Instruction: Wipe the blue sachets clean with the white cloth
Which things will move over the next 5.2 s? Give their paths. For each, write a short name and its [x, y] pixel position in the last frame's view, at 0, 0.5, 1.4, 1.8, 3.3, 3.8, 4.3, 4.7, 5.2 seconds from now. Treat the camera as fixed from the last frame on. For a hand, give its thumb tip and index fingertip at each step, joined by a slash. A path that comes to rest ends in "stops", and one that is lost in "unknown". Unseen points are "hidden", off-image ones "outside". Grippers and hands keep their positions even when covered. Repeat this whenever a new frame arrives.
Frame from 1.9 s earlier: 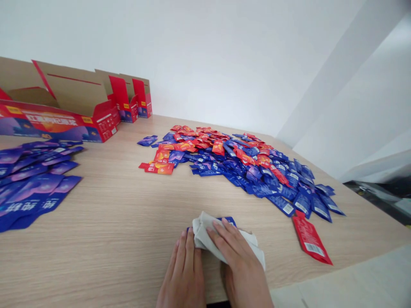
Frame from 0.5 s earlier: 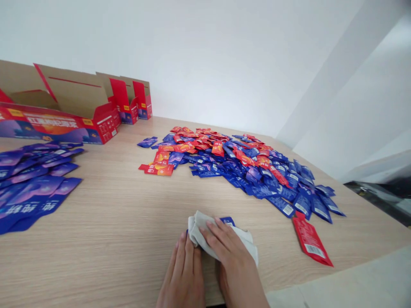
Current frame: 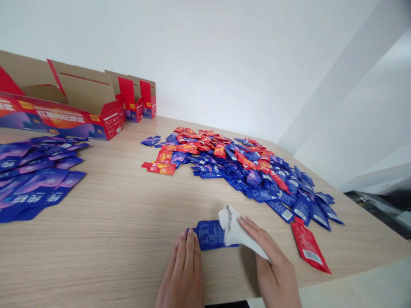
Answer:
white cloth: [238, 230] [246, 247] [249, 238] [226, 245] hidden hidden [247, 237] [242, 237] [242, 237]
blue sachet: [214, 234] [212, 233] [216, 237] [201, 235] hidden hidden hidden hidden hidden
right hand: [254, 249]/[237, 224] [271, 266]/[241, 241] [273, 255]/[246, 231] [247, 251]/[218, 238] unknown

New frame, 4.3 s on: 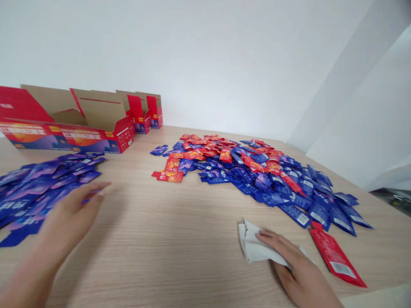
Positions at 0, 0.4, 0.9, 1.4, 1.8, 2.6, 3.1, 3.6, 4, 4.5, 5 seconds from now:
white cloth: [260, 244] [255, 244] [255, 244] [255, 244] [255, 244] [255, 244] [251, 239] [257, 236] [267, 226] [267, 230] [196, 227]
blue sachet: hidden hidden hidden [203, 182] [188, 223] [198, 234] [204, 232] [207, 233] [209, 232] [213, 232] [202, 242]
blue sachet: hidden hidden [210, 176] [202, 180] [190, 215] [196, 213] [210, 196] stops
right hand: [278, 262]/[258, 237] [224, 198]/[215, 188] [210, 183]/[208, 175] [206, 189]/[201, 184] [198, 231]/[187, 218] [200, 224]/[195, 213] [228, 220]/[224, 208] [271, 246]/[262, 229] [267, 219]/[263, 210] [266, 221]/[262, 216] [216, 241]/[199, 220]

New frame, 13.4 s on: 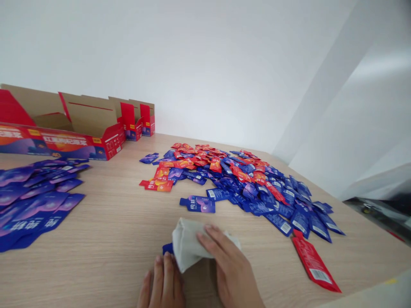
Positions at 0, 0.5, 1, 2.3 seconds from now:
white cloth: [196, 243] [232, 234] [239, 233] [240, 244]
right hand: [223, 259]/[200, 237] [252, 252]/[232, 229] [255, 254]/[234, 230] [255, 258]/[237, 239]

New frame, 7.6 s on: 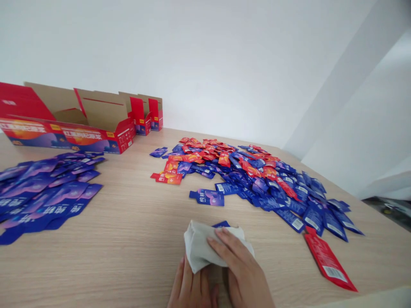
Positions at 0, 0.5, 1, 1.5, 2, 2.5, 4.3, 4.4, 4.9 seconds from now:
white cloth: [211, 245] [250, 236] [217, 238] [229, 228] [244, 229] [211, 242] [219, 222] [233, 220] [200, 234]
blue sachet: [220, 226] [213, 239] [208, 255] [212, 243] [219, 242] hidden [211, 242] [215, 238] [225, 232]
left hand: [209, 278]/[203, 259] [210, 277]/[202, 252] [211, 280]/[204, 258] [214, 280]/[205, 254] [215, 281]/[207, 252] [209, 279]/[206, 263] [206, 283]/[207, 255] [207, 282]/[208, 253] [208, 289]/[206, 255]
right hand: [235, 263]/[210, 240] [272, 254]/[253, 230] [240, 260]/[212, 234] [256, 251]/[235, 222] [266, 253]/[241, 226] [234, 266]/[203, 239] [227, 241]/[216, 229] [241, 235]/[232, 223] [210, 248]/[200, 235]

